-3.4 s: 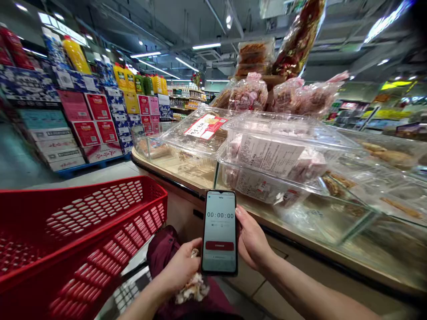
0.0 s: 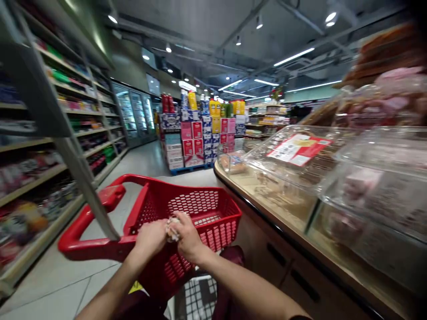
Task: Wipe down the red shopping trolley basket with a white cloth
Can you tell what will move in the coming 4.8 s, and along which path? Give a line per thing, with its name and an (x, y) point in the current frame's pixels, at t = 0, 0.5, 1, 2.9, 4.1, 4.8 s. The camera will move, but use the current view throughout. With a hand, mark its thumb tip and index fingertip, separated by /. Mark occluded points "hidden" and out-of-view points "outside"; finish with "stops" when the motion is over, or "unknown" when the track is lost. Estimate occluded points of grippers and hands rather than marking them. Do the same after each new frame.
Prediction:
crumpled white cloth: (172, 229) (179, 217) (184, 209) (198, 210) (155, 218) (161, 211)
red shopping trolley: (177, 222) (174, 213) (172, 206) (168, 215) (172, 213) (174, 205)

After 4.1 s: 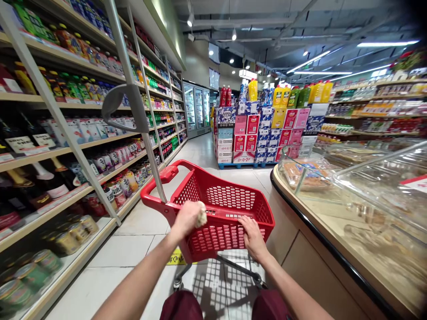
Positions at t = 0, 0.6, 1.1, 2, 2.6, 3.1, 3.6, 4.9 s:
crumpled white cloth: (201, 214) (208, 211) (223, 211) (246, 212) (234, 214) (247, 213) (268, 214) (258, 218)
left hand: (205, 211)/(205, 207) (208, 204)/(207, 202) (198, 208)/(198, 208) (202, 213)/(198, 216) (204, 214)/(200, 217) (204, 214)/(202, 217) stops
right hand: (250, 236)/(239, 221) (212, 211)/(216, 201) unknown

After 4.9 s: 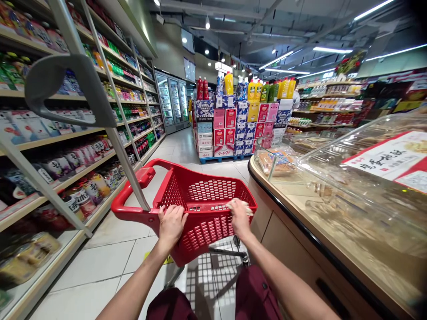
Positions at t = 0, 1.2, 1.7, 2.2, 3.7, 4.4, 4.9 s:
crumpled white cloth: (238, 207) (248, 206) (232, 206) (219, 208) (219, 209) (144, 211) (144, 207)
left hand: (186, 213)/(185, 214) (189, 211)/(190, 211) (185, 213)/(187, 212) (186, 213)/(188, 212) (143, 217)/(143, 205) (139, 226)/(146, 207) (136, 228)/(146, 207)
right hand: (236, 212)/(226, 203) (249, 209)/(242, 201) (237, 213)/(229, 206) (226, 216)/(219, 208) (216, 215)/(209, 207) (139, 206)/(130, 203) (144, 218)/(137, 214)

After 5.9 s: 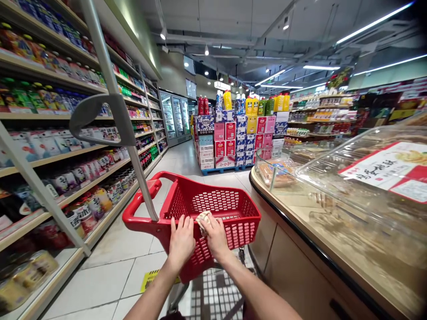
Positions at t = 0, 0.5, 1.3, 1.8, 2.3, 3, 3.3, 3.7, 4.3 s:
crumpled white cloth: (204, 220) (229, 217) (235, 215) (252, 218) (230, 219) (244, 217) (243, 218) (246, 217) (220, 219)
left hand: (188, 235)/(193, 219) (199, 237)/(202, 221) (198, 236)/(200, 221) (198, 242)/(200, 223) (199, 242)/(202, 223) (201, 242)/(204, 221) stops
right hand: (216, 227)/(207, 219) (240, 228)/(230, 217) (245, 226)/(233, 215) (251, 231)/(241, 217) (241, 231)/(231, 219) (244, 229)/(236, 216) (242, 230)/(233, 218) (244, 229)/(236, 217) (235, 230)/(224, 219)

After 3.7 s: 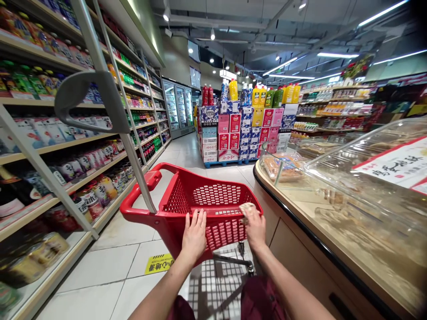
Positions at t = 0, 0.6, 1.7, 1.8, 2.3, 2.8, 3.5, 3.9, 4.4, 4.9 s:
crumpled white cloth: (247, 210) (221, 211) (178, 204) (179, 207) (216, 201) (230, 192) (219, 188) (188, 187) (215, 185) (215, 187)
red shopping trolley: (206, 212) (204, 211) (206, 209) (206, 209) (204, 201) (206, 199) (203, 198) (203, 194) (202, 197) (204, 198)
left hand: (203, 233)/(206, 213) (204, 233)/(206, 212) (162, 216)/(161, 201) (161, 216)/(159, 203) (185, 209)/(184, 200) (192, 195)/(190, 188) (217, 201)/(217, 186) (193, 192)/(192, 185) (208, 194)/(209, 188) (211, 193)/(215, 191)
right hand: (244, 222)/(236, 209) (235, 222)/(225, 211) (183, 218)/(175, 207) (183, 221)/(173, 212) (215, 218)/(208, 205) (235, 203)/(226, 192) (220, 198)/(220, 181) (225, 191)/(224, 180) (228, 196)/(226, 183) (234, 200)/(232, 186)

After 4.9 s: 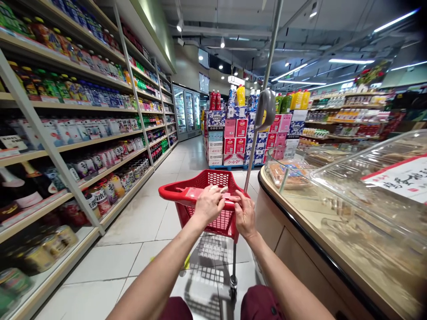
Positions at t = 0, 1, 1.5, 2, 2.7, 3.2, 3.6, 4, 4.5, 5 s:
crumpled white cloth: (220, 191) (193, 189) (225, 196) (195, 194) (218, 210) (228, 211) (211, 219) (182, 234) (149, 238) (185, 230)
red shopping trolley: (208, 201) (207, 200) (206, 203) (207, 202) (205, 204) (194, 214) (193, 219) (193, 227) (199, 226) (200, 224)
left hand: (216, 196)/(219, 194) (204, 195)/(208, 191) (215, 200)/(218, 196) (197, 196)/(198, 193) (217, 216)/(219, 210) (221, 215)/(224, 208) (207, 222)/(210, 215) (180, 233)/(186, 226) (159, 235)/(166, 227) (177, 231)/(181, 224)
right hand: (238, 204)/(236, 191) (234, 205)/(233, 191) (236, 205)/(234, 192) (236, 201)/(233, 193) (233, 210)/(226, 201) (251, 209)/(245, 206) (237, 214)/(233, 210) (221, 225)/(217, 217) (222, 231)/(215, 222) (227, 230)/(219, 222)

